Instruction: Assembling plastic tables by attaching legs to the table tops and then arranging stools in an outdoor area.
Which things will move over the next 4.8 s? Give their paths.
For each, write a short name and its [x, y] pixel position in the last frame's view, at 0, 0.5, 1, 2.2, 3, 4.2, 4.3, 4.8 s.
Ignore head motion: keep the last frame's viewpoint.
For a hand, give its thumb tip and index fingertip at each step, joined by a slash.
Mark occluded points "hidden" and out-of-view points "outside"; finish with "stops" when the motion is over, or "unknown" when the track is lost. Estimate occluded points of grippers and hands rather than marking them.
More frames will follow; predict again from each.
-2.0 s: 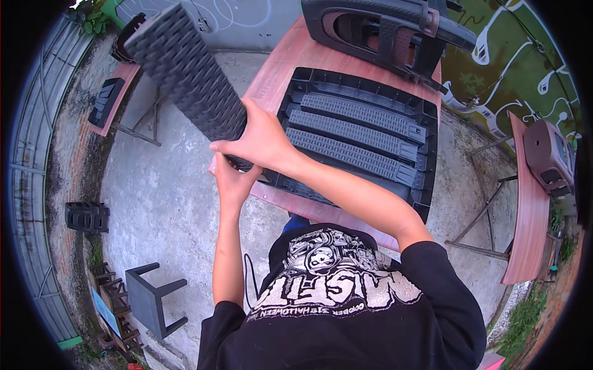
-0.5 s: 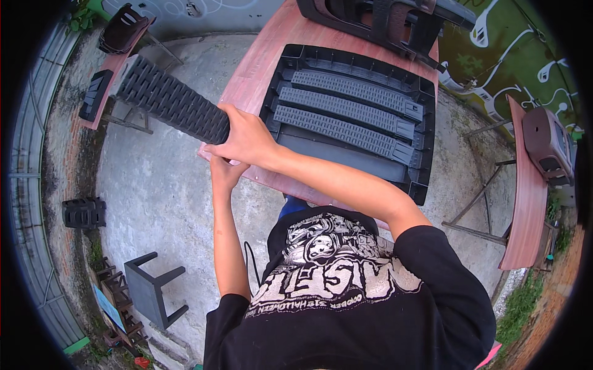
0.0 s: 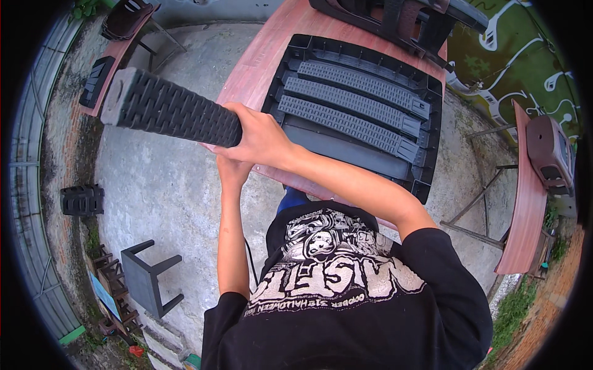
dark woven-pattern table leg: [171, 109] [487, 132] [491, 234] [478, 206] [481, 205] [475, 202] stops
dark woven-pattern table leg: [347, 127] [347, 127] [347, 127] [347, 127] [347, 127] [342, 124] [349, 117] [292, 46]
left hand: [258, 152]/[240, 134] [407, 178]/[406, 134] [423, 220]/[436, 194] [409, 223]/[422, 200] [402, 226]/[418, 205] [368, 137]/[385, 124] [372, 135]/[388, 117] [310, 112]/[306, 64]
right hand: [222, 149]/[228, 107] [456, 160]/[459, 110] [461, 241]/[493, 219] [457, 216]/[497, 205] [470, 222]/[501, 210] [447, 201]/[471, 200] [432, 203]/[455, 211] [317, 127]/[357, 83]

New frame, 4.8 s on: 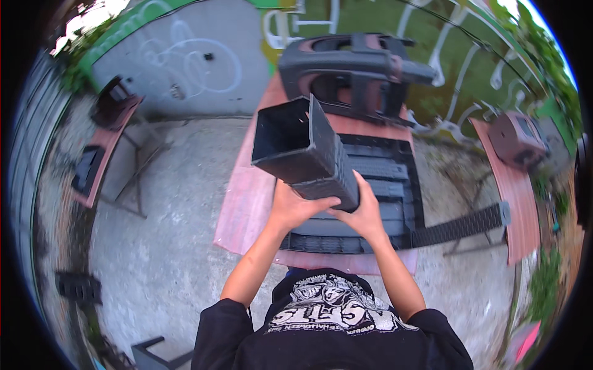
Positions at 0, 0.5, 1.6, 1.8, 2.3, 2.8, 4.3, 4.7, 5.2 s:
dark woven-pattern table leg: [310, 155] [323, 177] [206, 225] [214, 261] [221, 244] [227, 233] [241, 229] [244, 233] [250, 228]
dark woven-pattern table leg: [382, 189] [382, 189] [382, 189] [382, 189] [382, 189] [382, 189] [382, 189] [382, 189] [344, 191]
left hand: [335, 204]/[324, 169] [233, 214]/[222, 189] [280, 255]/[261, 239] [278, 253]/[263, 243] [282, 240]/[271, 236] [283, 241]/[270, 236] [282, 243]/[258, 234] [281, 243]/[255, 236] [292, 259]/[274, 251]
right hand: [332, 212]/[355, 171] [386, 160]/[386, 128] [232, 251]/[186, 203] [245, 275]/[197, 256] [244, 252]/[202, 236] [245, 232]/[207, 235] [267, 231]/[235, 230] [266, 233]/[232, 224] [339, 194]/[335, 179]

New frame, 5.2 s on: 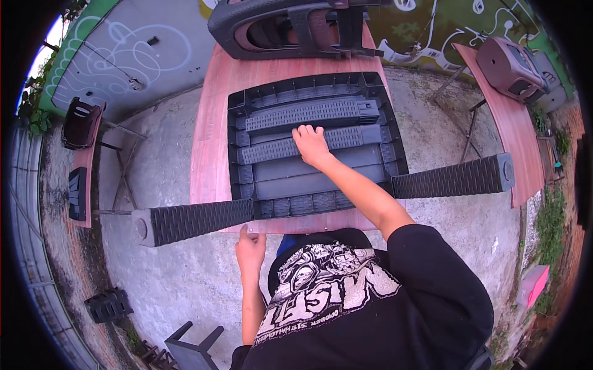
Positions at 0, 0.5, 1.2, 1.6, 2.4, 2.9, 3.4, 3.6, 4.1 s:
dark woven-pattern table leg: [309, 144] [315, 34] [407, 3] [419, 21] [421, 10] [411, 20] [404, 13] outside [201, 39]
left hand: [262, 233]/[244, 226] [300, 144]/[286, 124] [364, 75]/[346, 49] [356, 76]/[350, 49] [359, 69]/[344, 35] [370, 81]/[367, 62] [362, 77]/[348, 54] [308, 71]/[288, 46] [237, 94]/[224, 84]
right hand: [305, 148]/[296, 133] [313, 63]/[307, 32] outside [472, 33]/outside outside [390, 7]/[413, 4] [387, 5]/outside outside [188, 36]/[184, 22]

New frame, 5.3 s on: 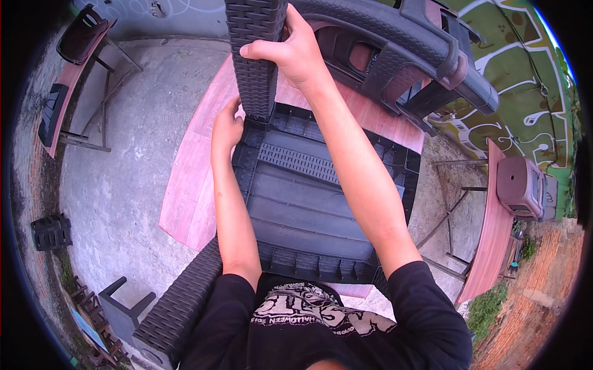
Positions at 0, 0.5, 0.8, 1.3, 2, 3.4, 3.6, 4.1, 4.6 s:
dark woven-pattern table leg: [256, 51] [244, 48] [247, 60] stops
dark woven-pattern table leg: [315, 169] [315, 169] [315, 169] [380, 131] [490, 126] [487, 144] [490, 145] [482, 142] [475, 130]
left hand: [244, 115]/[240, 96] [266, 92]/[244, 77] [269, 124]/[249, 109] [359, 158]/[347, 125] [459, 164]/[453, 123] [477, 163]/[483, 125] [469, 160]/[479, 129] [442, 166]/[448, 136] [435, 162]/[439, 138]
right hand: [244, 52]/[255, 18] [236, 61]/[249, 33] [288, 131]/[301, 99] [388, 181]/[403, 142] [494, 131]/[509, 126] [513, 130]/[518, 138] [506, 134]/[513, 133] [470, 145]/[487, 144] [456, 144]/[481, 137]

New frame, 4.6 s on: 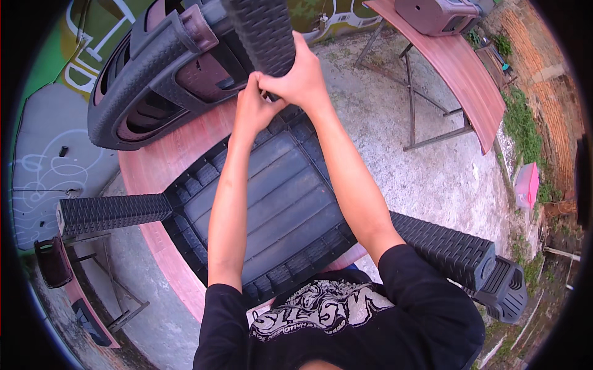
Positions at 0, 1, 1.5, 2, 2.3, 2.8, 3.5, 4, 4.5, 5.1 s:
dark plastic table top: [261, 205] [261, 205] [261, 205] [260, 207] [259, 207] [270, 222] [319, 229] [303, 363] [283, 368] [275, 368]
dark woven-pattern table leg: [440, 247] [440, 247] [440, 247] [419, 208] [410, 199] [408, 170] [504, 195] outside outside hidden
dark woven-pattern table leg: [210, 364] [210, 364] [210, 364] [206, 339] [206, 325] [240, 336] [354, 340] outside outside hidden
dark woven-pattern table leg: [113, 212] [113, 212] [113, 212] [123, 185] [125, 183] [132, 257] [245, 347] outside hidden hidden
dark woven-pattern table leg: [266, 37] [285, 47] [278, 59] [291, 58] [282, 55] [200, 95] [261, 234] outside hidden hidden
left hand: [288, 97]/[267, 76] [285, 114]/[262, 97] [294, 297]/[295, 290] [212, 283]/[211, 272] [221, 277]/[222, 277] [264, 314]/[264, 309] [367, 306]/[363, 301] outside outside outside
right hand: [262, 73]/[281, 32] [274, 77]/[296, 54] [278, 145]/[292, 119] [380, 193]/[381, 189] [375, 167]/[366, 176] [312, 136]/[309, 144] [299, 150]/[292, 160] outside/[229, 366] outside outside/[225, 368]

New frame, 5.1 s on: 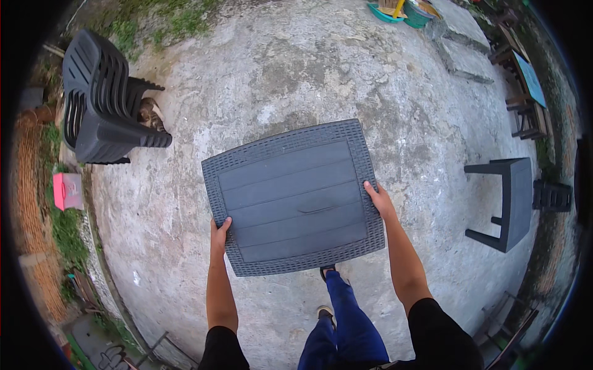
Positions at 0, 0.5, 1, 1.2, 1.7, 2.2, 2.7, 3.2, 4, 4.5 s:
dark plastic table top: [292, 199] [302, 191] [286, 207] [294, 218] [282, 213] [294, 216] [294, 216] [294, 216] hidden hidden
left hand: [235, 218]/[228, 214] [245, 131]/[234, 130] [267, 132]/[263, 120] [266, 152]/[268, 139] [260, 170]/[259, 140] [209, 273]/[220, 262] [278, 290]/[282, 280] outside [438, 367]/[440, 362] [468, 342]/[468, 336]
right hand: [369, 185]/[372, 180] [348, 247]/[349, 242] [294, 272]/[304, 269] [295, 282]/[310, 279] [281, 279]/[289, 281] [234, 274]/[254, 270] [262, 369]/[269, 366] outside outside outside

